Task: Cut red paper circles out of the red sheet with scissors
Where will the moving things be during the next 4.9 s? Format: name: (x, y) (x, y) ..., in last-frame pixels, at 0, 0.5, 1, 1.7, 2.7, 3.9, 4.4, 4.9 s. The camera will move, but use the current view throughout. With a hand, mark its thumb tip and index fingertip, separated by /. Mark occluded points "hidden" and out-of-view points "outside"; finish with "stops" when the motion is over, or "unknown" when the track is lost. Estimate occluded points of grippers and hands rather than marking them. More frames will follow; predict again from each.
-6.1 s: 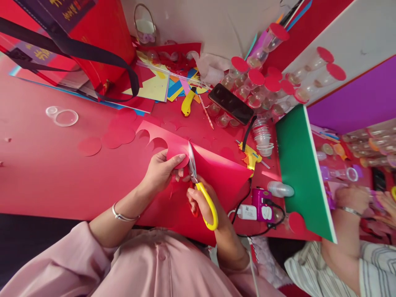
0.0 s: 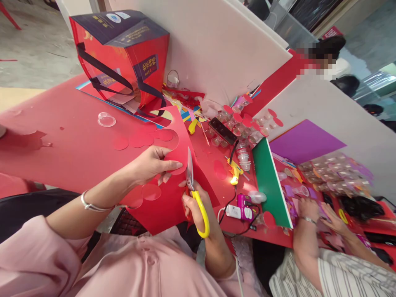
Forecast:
yellow-handled scissors: hidden hidden (192, 191) (188, 189) (193, 183) (192, 185) stops
red paper sheet with cutouts: (168, 186) (169, 183) (169, 182) (175, 184) (172, 175) (166, 177) stops
red paper circle: (176, 162) (176, 160) (175, 160) (176, 161) (185, 156) (181, 156) stops
left hand: (185, 167)/(173, 170) (188, 166)/(173, 169) (187, 164)/(172, 167) (188, 162)/(176, 169) (198, 158)/(184, 162) (192, 159)/(177, 160) (191, 159)/(175, 159) (191, 162)/(176, 166)

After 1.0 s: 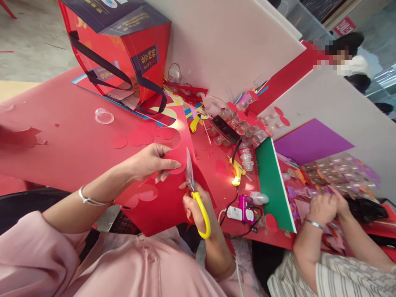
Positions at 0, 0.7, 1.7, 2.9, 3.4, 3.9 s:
red paper sheet with cutouts: (168, 186) (175, 188) (171, 178) (166, 180) stops
red paper circle: (175, 162) (176, 164) (186, 157) (182, 158) (181, 157) (181, 160)
left hand: (188, 167)/(171, 170) (189, 165)/(176, 172) (200, 160)/(185, 164) (193, 162)/(177, 162) (192, 162)/(176, 161) (192, 165)/(176, 168)
right hand: (311, 182)/(306, 213) (298, 186)/(308, 199) (182, 189)/(180, 181) (182, 191)/(178, 184) stops

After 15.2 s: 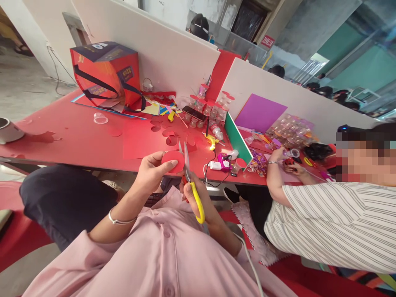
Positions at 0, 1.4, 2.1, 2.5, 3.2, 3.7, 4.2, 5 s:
yellow-handled scissors: (190, 181) hidden (195, 164) (186, 179) stops
red paper circle: (173, 163) (177, 161) (171, 155) (169, 156) (173, 159) stops
left hand: (180, 162)/(174, 162) (184, 160)/(179, 159) (175, 151)/(170, 153) (173, 153)/(168, 157) (177, 155)/(171, 161) stops

